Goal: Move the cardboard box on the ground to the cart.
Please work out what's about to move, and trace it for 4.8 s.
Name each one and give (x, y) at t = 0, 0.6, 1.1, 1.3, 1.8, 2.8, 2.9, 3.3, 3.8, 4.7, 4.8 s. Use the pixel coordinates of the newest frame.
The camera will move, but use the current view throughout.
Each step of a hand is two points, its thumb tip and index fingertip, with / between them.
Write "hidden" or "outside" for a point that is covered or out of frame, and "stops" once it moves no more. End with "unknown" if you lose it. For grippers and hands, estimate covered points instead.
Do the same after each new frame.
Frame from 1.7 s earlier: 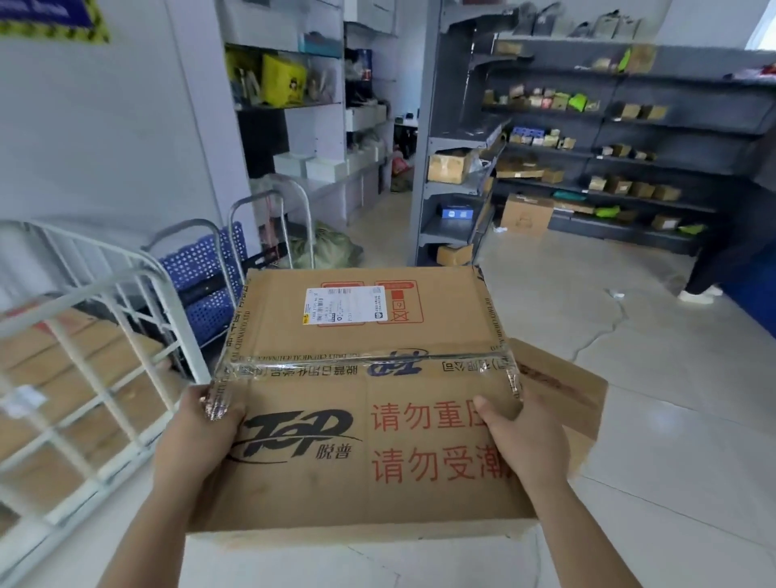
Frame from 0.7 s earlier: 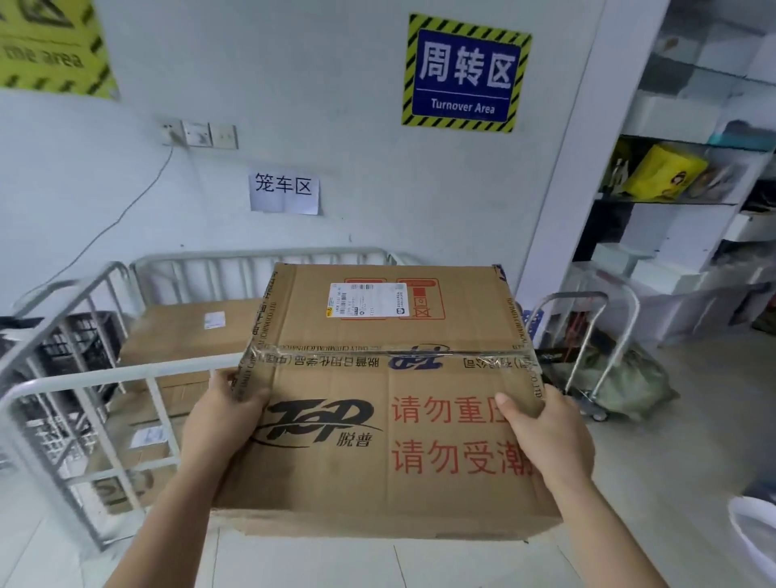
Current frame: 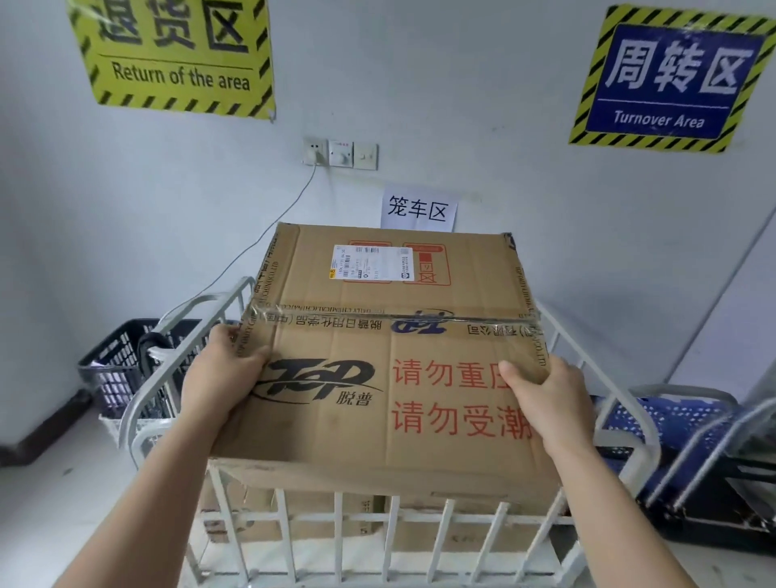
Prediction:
large cardboard box with TOP logo and red text: (390, 358) (316, 316) (303, 363) (301, 382) (298, 409) (293, 435) (292, 434) (296, 447) (297, 448) (294, 442) (307, 444)
left hand: (267, 345)/(240, 332) (229, 300)/(206, 292) (230, 342)/(211, 338) (229, 356)/(213, 352) (229, 387)/(215, 386) (228, 425)/(217, 415) (227, 425)/(215, 415) (228, 442)/(218, 429) (230, 439)/(223, 425) (246, 424)/(240, 410) (253, 415)/(250, 404)
right hand: (503, 357)/(534, 363) (383, 303)/(406, 311) (359, 342)/(384, 345) (351, 359)/(375, 365) (345, 386)/(370, 390) (340, 426)/(358, 420) (340, 427)/(357, 420) (341, 441)/(356, 433) (338, 437)/(358, 430) (339, 423)/(356, 402) (339, 416)/(354, 399)

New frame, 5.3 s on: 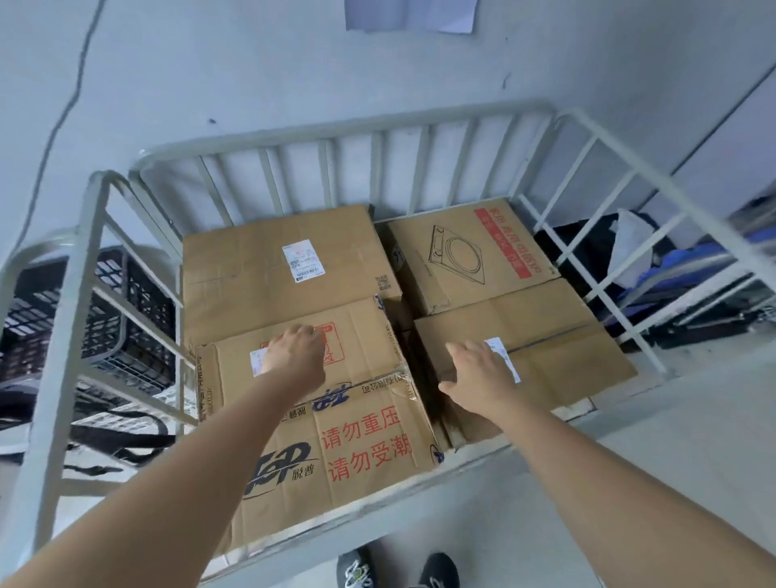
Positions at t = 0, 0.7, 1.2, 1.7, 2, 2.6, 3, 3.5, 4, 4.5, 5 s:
left hand: (314, 360)/(318, 338) (597, 355)/(624, 317) outside outside unknown
right hand: (439, 378)/(448, 345) outside outside unknown

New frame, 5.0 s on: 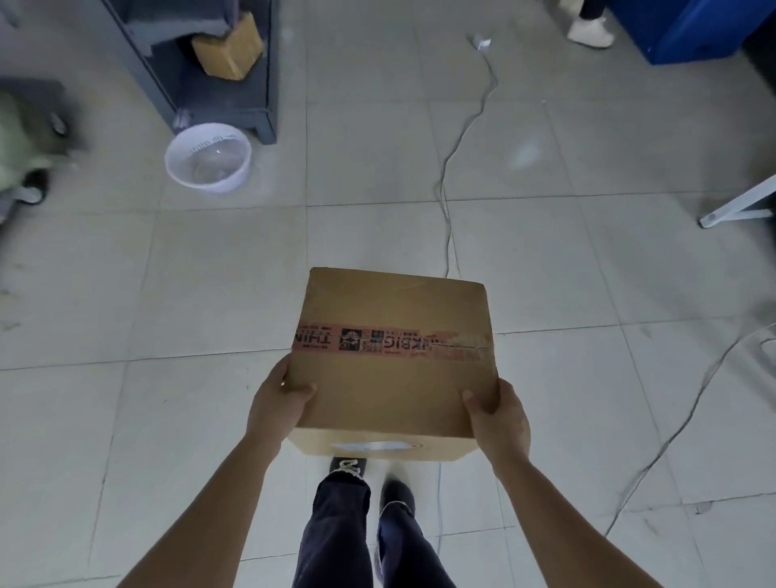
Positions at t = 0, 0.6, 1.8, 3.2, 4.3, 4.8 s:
cardboard box with red printed tape: (392, 360) (202, 351) hidden hidden outside outside
left hand: (311, 386)/(302, 353) outside unknown
right hand: (467, 389)/(485, 383) (271, 325)/(305, 286) unknown

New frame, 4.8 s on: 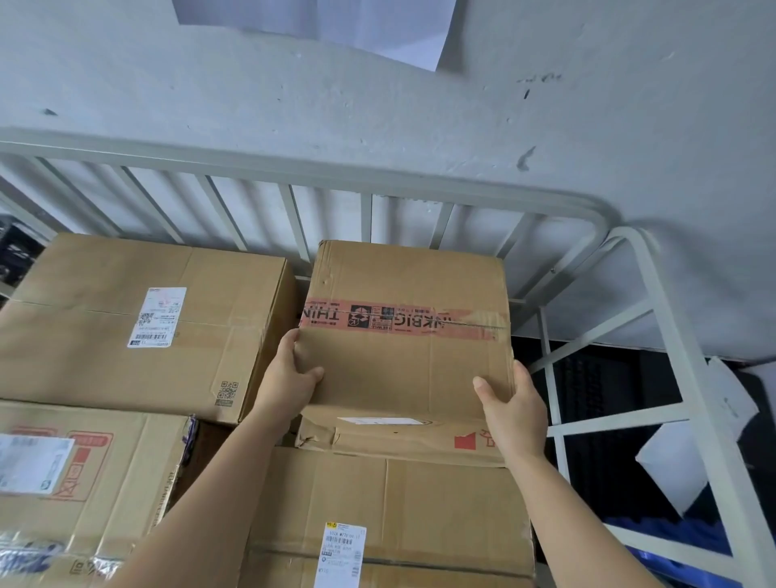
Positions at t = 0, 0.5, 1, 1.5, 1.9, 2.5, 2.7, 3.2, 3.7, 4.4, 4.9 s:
cardboard box with red printed tape: (406, 333) (405, 344) (394, 352) stops
left hand: (318, 366)/(298, 325) (321, 371)/(299, 332) (366, 411)/(361, 362) outside/(647, 543) outside unknown
right hand: (477, 375)/(512, 357) (479, 382)/(517, 360) (528, 456)/(550, 416) outside unknown

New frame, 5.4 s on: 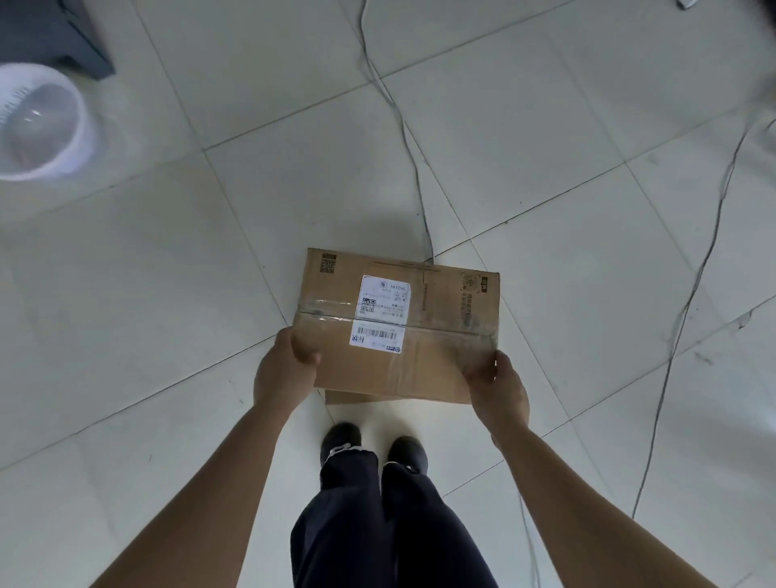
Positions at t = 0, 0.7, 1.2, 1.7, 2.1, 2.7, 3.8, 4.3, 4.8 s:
small SF cardboard box with clear tape: (395, 327) outside hidden hidden hidden hidden hidden hidden hidden
left hand: (313, 350)/(297, 335) outside unknown
right hand: (475, 368)/(481, 360) (67, 416)/(105, 300) unknown

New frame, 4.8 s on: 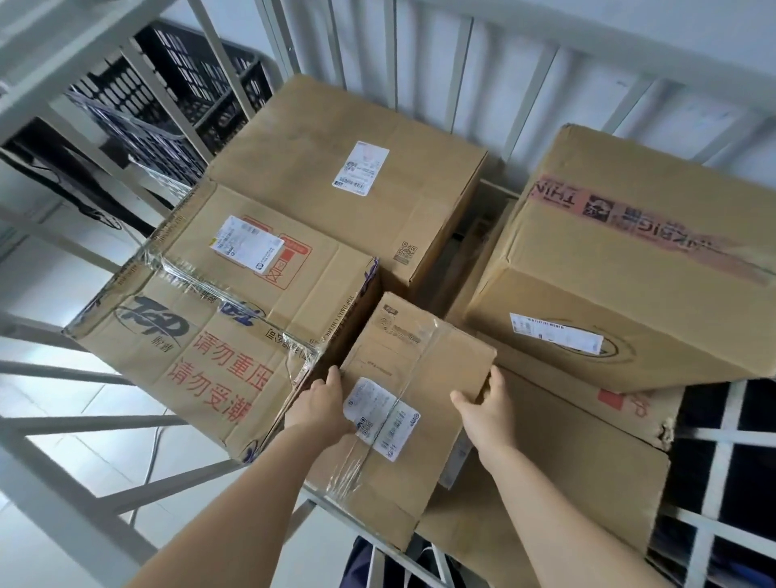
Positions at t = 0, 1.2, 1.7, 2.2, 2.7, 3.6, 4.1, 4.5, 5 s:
small SF cardboard box with clear tape: (394, 418) outside outside outside hidden hidden hidden hidden hidden
left hand: (355, 427)/(332, 364) (431, 430)/(444, 386) outside unknown
right hand: (453, 396)/(494, 368) (581, 539)/(627, 496) unknown

